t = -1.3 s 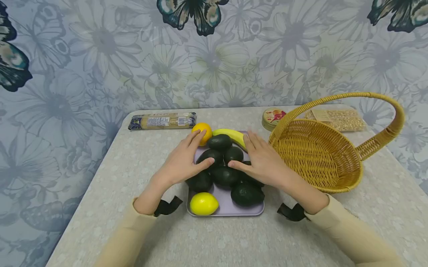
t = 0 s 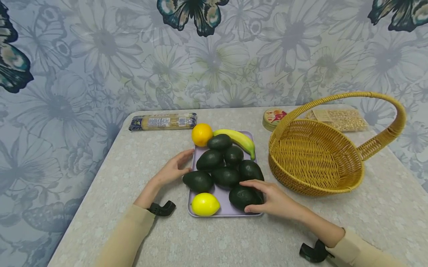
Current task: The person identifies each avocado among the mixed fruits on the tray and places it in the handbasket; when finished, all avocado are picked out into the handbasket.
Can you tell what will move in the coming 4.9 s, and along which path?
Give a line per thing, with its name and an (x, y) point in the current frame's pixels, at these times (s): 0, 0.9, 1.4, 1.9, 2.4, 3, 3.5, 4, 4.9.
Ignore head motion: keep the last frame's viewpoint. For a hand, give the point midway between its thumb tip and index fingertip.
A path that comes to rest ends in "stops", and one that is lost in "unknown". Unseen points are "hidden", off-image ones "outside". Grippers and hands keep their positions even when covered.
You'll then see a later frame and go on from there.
dark green avocado: (245, 197) (278, 182) (302, 163) (299, 170) stops
dark green avocado: (251, 172) (251, 172) (251, 172) (251, 172) (251, 172) (251, 172) (251, 171) (262, 171) (313, 155)
right hand: (237, 197) (271, 180) (295, 161) (289, 168) (297, 156) (244, 165) (243, 169) (255, 169) (303, 153)

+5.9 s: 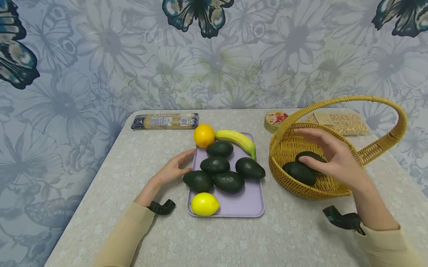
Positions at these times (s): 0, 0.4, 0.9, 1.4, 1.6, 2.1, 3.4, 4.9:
dark green avocado: (250, 168) (250, 168) (248, 168) (264, 167) (291, 165) (337, 171) (323, 179) (331, 188)
right hand: (293, 148) (238, 161) (239, 164) (255, 165) (282, 164) (323, 165) (308, 179) (222, 180)

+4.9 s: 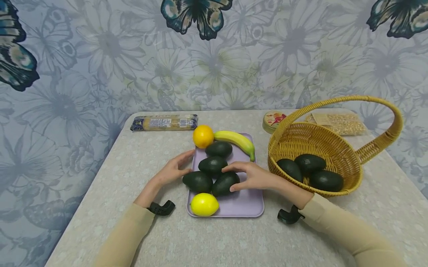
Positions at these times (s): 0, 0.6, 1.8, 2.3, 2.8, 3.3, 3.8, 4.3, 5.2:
dark green avocado: (225, 184) (226, 186) (319, 162) (316, 172) (309, 173) (309, 175) (310, 176) (302, 171) (302, 171)
right hand: (221, 180) (222, 185) (315, 160) (309, 170) (298, 171) (296, 173) (298, 172) (257, 151) (208, 163)

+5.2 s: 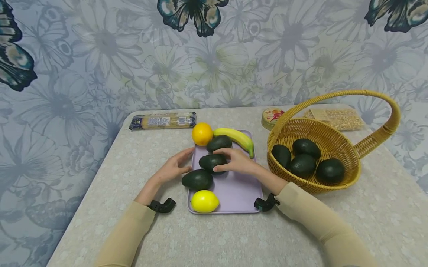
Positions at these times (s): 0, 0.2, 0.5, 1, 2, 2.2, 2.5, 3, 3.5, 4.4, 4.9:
dark green avocado: (213, 163) (213, 163) (214, 161) (228, 152) (311, 168) (312, 170) (309, 173) stops
right hand: (208, 161) (208, 162) (207, 160) (222, 153) (306, 168) (306, 169) (304, 171) (301, 173) (299, 166) (198, 167) (193, 177)

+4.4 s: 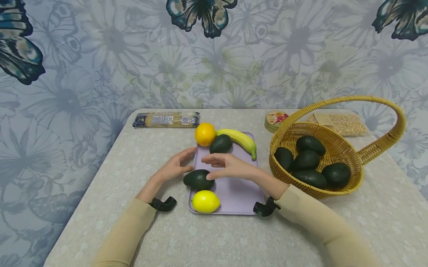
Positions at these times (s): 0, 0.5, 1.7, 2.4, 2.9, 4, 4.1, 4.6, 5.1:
dark green avocado: (199, 179) (199, 180) (310, 151) (336, 153) (329, 150) (323, 152) stops
right hand: (200, 167) (195, 177) (309, 150) (328, 151) (321, 148) (322, 144) (322, 138) (234, 127) (216, 132)

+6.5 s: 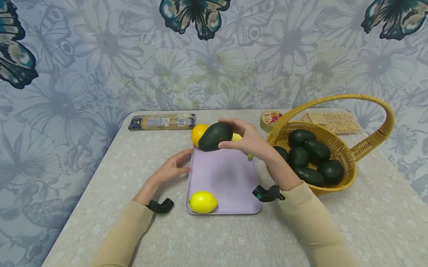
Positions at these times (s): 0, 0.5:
dark green avocado: (215, 136) (293, 146)
right hand: (215, 133) (293, 142)

